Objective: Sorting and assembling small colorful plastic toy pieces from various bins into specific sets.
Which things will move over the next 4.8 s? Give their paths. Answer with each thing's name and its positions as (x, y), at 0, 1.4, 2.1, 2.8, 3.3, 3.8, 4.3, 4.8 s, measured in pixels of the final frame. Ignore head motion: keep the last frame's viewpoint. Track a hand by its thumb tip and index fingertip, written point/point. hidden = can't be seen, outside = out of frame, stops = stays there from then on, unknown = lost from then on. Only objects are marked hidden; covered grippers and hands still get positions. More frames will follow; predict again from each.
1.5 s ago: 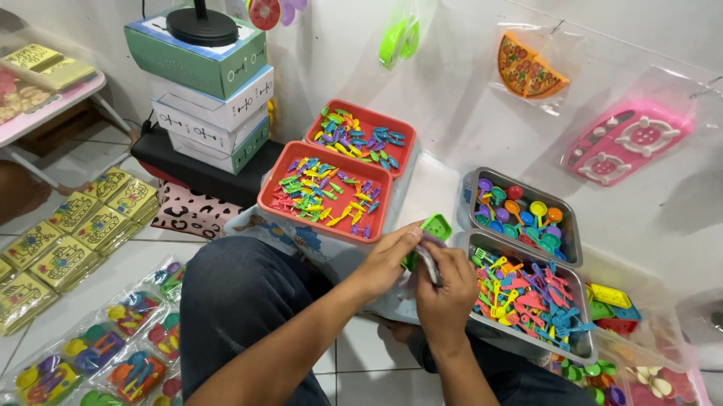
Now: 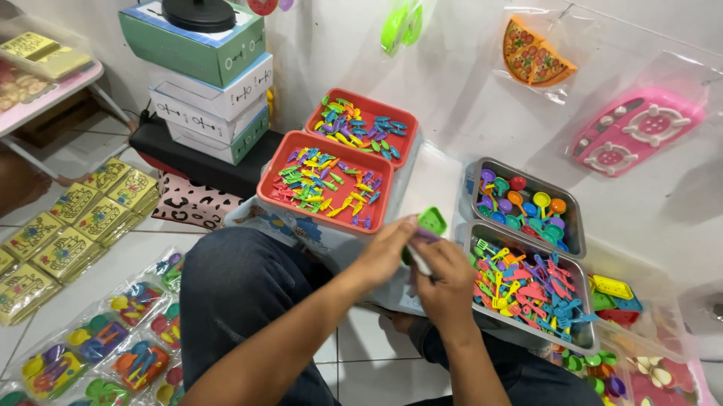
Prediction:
green toy stove: (427, 229) (420, 222) (423, 233) (419, 246) (414, 241) (423, 231) (426, 232) (435, 240)
purple cleaning cloth: (421, 253) (423, 262) (442, 239) (439, 241) (431, 252) (424, 264) (444, 256) (455, 267)
left hand: (413, 222)/(430, 220) (400, 213)/(419, 204) (411, 227)/(430, 219) (417, 230)/(434, 233) (410, 228)/(425, 230) (406, 224)/(424, 221) (411, 220)/(428, 219) (436, 263)/(437, 235)
right hand: (418, 253)/(414, 242) (430, 245)/(426, 242) (432, 238)/(434, 229) (429, 242)/(431, 226) (425, 260)/(421, 248) (422, 257)/(419, 246) (443, 245)/(448, 240) (454, 236)/(467, 244)

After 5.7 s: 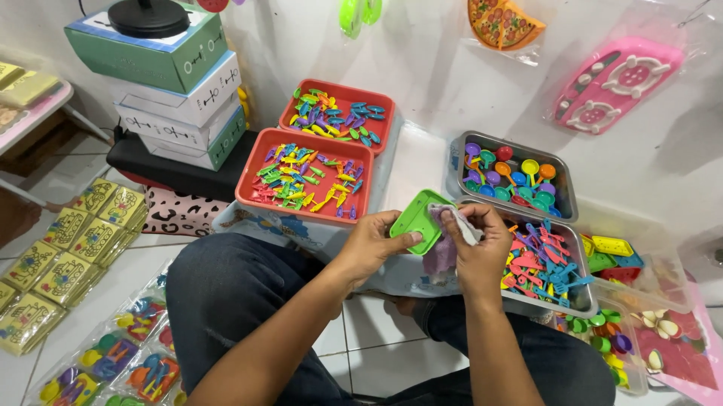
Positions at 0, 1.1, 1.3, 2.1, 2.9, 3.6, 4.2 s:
green toy stove: (420, 221) (418, 257) (419, 256) (412, 210) (419, 200) (417, 186) (417, 186)
purple cleaning cloth: (447, 239) (461, 260) (460, 260) (411, 241) (500, 226) (463, 231) (393, 226)
left hand: (421, 239)/(419, 226) (403, 240)/(402, 233) (409, 243)/(414, 235) (403, 243)/(410, 231) (418, 220)/(412, 208) (470, 250)/(464, 197) (389, 225)/(378, 225)
right hand: (440, 211)/(456, 218) (445, 275)/(465, 280) (446, 273)/(467, 279) (405, 230)/(398, 220) (530, 209)/(534, 196) (456, 230)/(459, 211) outside

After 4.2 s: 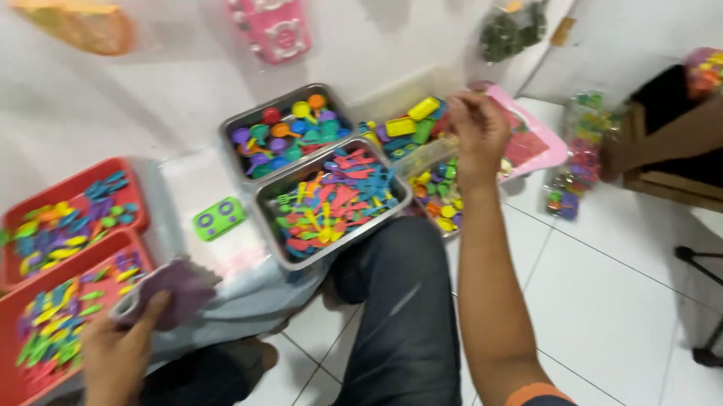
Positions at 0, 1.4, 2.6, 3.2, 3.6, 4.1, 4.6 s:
purple cleaning cloth: (169, 293) (78, 320) (88, 323) (135, 320) (138, 293) (165, 290) (151, 310)
yellow toy cup: hidden (341, 148) (149, 297) (153, 292) (166, 271) (145, 291) (129, 319)
left hand: (160, 300)/(154, 305) (6, 342)/(55, 307) (99, 348)/(117, 358) (115, 303)/(145, 312) (99, 306)/(131, 291) (142, 294)/(154, 285) (116, 298)/(160, 279)
right hand: (454, 111)/(451, 104) (352, 151)/(334, 131) (153, 318)/(136, 279) (158, 311)/(142, 277) (172, 294)/(167, 256) (147, 310)/(157, 295) (133, 342)/(114, 308)

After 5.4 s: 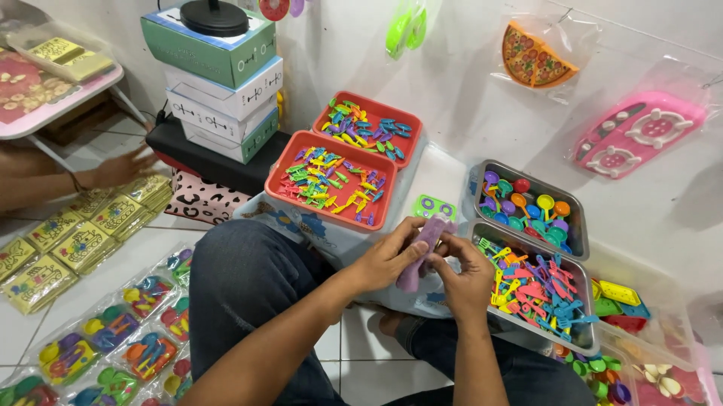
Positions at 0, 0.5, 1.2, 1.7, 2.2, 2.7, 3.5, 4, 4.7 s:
purple cleaning cloth: (421, 251) (405, 248) (419, 250) (420, 247) (417, 237) (425, 254) (422, 257) (417, 243) (402, 232)
yellow toy cup: (416, 246) (415, 245) (435, 242) (433, 239) (429, 238) (440, 241) (441, 249) (459, 231) (439, 179)
left hand: (427, 245)/(435, 227) (404, 222)/(411, 254) (423, 248)/(413, 258) (419, 237)/(417, 260) (414, 232)/(429, 229) (429, 244)/(436, 241) (422, 250)/(426, 258) (416, 226)/(423, 238) (398, 217)/(405, 222)
right hand: (423, 255)/(436, 239) (402, 262)/(420, 229) (419, 256)/(438, 227) (424, 260)/(424, 248) (429, 252)/(424, 246) (422, 256)/(444, 222) (425, 261)/(441, 234) (441, 239)/(458, 216) (438, 162)/(456, 149)

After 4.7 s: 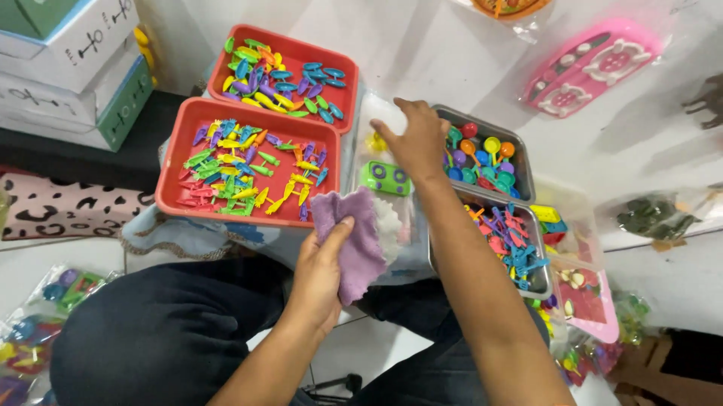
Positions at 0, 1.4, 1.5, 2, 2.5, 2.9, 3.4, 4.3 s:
purple cleaning cloth: (355, 238) (396, 245) (393, 246) (391, 294) (402, 262) (380, 247) (388, 254) (383, 269)
teal toy frying pan: hidden (424, 240) (419, 240) hidden hidden hidden (403, 239) hidden
left hand: (347, 222)/(356, 222) (405, 243)/(401, 250) (378, 233)/(388, 237) (402, 278)/(388, 265) (398, 248)/(396, 245) (370, 228)/(377, 253) (383, 238)/(386, 257) (392, 266)/(377, 271)
right hand: (378, 125)/(397, 106) (432, 242)/(429, 237) (430, 242)/(427, 238) (424, 273)/(419, 274) (421, 255)/(416, 256) (410, 259)/(398, 253) (389, 254)/(380, 257) (401, 254)/(397, 243)

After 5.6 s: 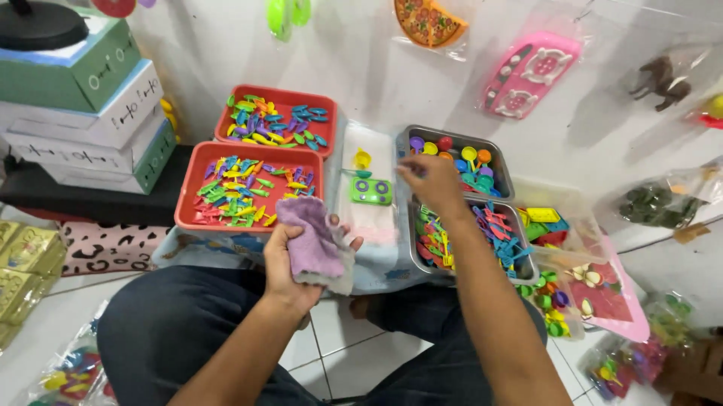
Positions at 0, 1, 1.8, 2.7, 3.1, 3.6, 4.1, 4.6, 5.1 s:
purple cleaning cloth: (315, 241) (324, 223) (337, 239) (361, 245) (360, 263) (371, 252) (372, 255) (368, 263) (363, 255)
red toy utensil set: hidden (471, 203) (360, 239) (380, 245) (380, 261) (392, 252) (387, 252) hidden hidden
left hand: (304, 221)/(320, 209) (304, 210)/(311, 203) (348, 239)/(339, 224) (355, 249)/(369, 240) (373, 253)/(357, 256) (372, 260)/(376, 247) (373, 256)/(376, 245) (371, 241)/(362, 257) (363, 238)/(362, 239)
right hand: (401, 173)/(402, 162) (468, 205)/(465, 196) (377, 211)/(355, 209) (379, 225)/(380, 212) (372, 231)/(369, 224) (381, 226)/(380, 222) (381, 226)/(380, 222) (376, 230)/(373, 227) (381, 227)/(365, 230)

